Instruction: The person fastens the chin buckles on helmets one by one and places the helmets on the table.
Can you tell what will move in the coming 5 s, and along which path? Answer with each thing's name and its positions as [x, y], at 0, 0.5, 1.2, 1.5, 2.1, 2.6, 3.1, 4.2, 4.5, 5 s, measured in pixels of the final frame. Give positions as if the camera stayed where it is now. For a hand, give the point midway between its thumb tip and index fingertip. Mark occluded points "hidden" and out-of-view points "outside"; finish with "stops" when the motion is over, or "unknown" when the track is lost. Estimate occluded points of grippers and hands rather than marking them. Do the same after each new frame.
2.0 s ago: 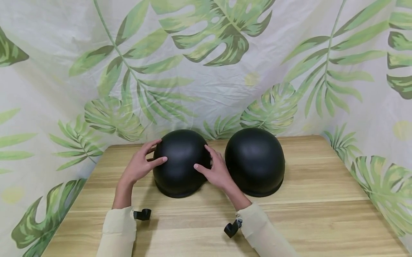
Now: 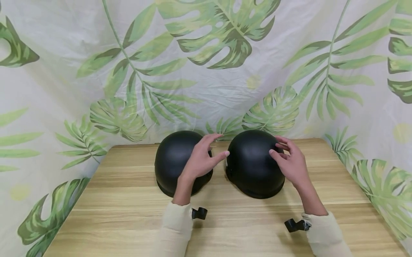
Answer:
black helmet with chin strap: [256, 163] [256, 163] [256, 163] [256, 163] [256, 163] [255, 160] [255, 159] [251, 157] [250, 154] [249, 154]
left hand: [218, 144] [228, 143] [227, 148] [226, 149] [227, 149] [228, 146] [228, 145] [227, 140] [228, 140] [230, 138]
right hand: [264, 143] [270, 145] [269, 148] [269, 148] [269, 148] [271, 147] [271, 146] [266, 147] stops

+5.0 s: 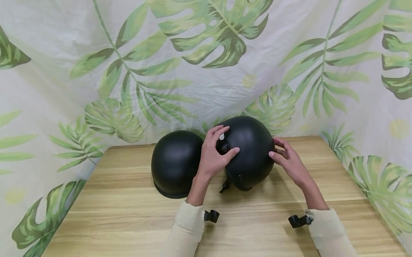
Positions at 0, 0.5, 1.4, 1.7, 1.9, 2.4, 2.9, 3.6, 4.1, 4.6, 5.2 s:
black helmet with chin strap: [245, 153] [242, 151] [252, 150] [255, 150] [259, 151] [266, 150] [267, 149] [263, 150] stops
left hand: [226, 138] [224, 133] [234, 136] [235, 138] [232, 138] [228, 146] [229, 148] [228, 145] stops
right hand: [262, 145] [258, 147] [265, 142] [270, 140] [274, 138] [285, 135] [288, 137] [283, 145] [280, 146] [282, 143] [282, 143]

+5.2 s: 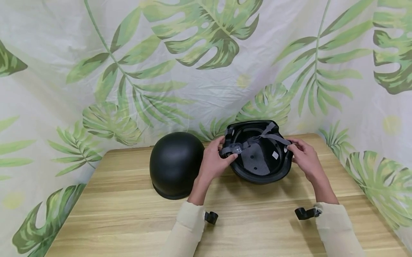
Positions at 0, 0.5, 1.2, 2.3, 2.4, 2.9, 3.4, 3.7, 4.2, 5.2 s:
left hand: [223, 145] [223, 146] [218, 142] [200, 136] [200, 136] [202, 136] [208, 144] [211, 146] [213, 146] [205, 142]
right hand: [278, 142] [278, 143] [278, 139] [211, 152] [212, 150] [217, 144] [221, 150] [217, 151] [220, 145] [235, 135]

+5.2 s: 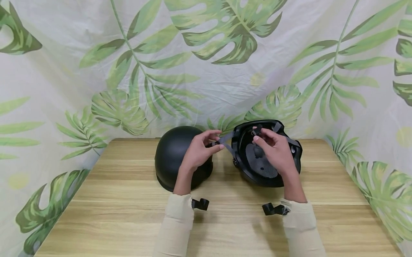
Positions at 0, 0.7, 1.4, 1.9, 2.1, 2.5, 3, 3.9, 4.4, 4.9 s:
left hand: [215, 138] [210, 127] [212, 126] [226, 130] [229, 132] [231, 135] [236, 138] [238, 140] [239, 142] [240, 143]
right hand: [246, 134] [257, 129] [256, 131] [256, 131] [253, 132] [250, 135] [250, 134] [250, 137] stops

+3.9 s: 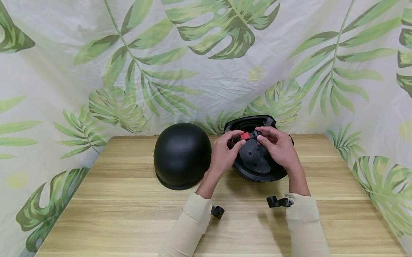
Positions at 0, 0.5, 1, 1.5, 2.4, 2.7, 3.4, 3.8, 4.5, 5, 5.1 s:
left hand: [236, 136] [238, 139] [238, 139] [239, 139] [235, 140] [237, 143] [236, 149] [234, 144] [221, 134] [222, 136] [224, 136]
right hand: [248, 133] [249, 134] [248, 136] [245, 137] [244, 139] [246, 143] [243, 148] [247, 143] [277, 139] stops

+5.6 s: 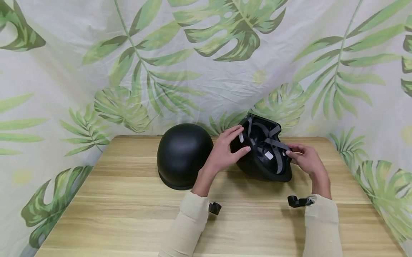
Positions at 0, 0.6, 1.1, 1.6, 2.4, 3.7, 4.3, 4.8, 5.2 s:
left hand: [238, 138] [241, 140] [239, 140] [236, 141] [233, 139] [233, 140] [230, 137] [227, 135] [227, 135]
right hand: [277, 149] [270, 158] [271, 154] [273, 154] [271, 151] [254, 136] [263, 130] [277, 126] [278, 127]

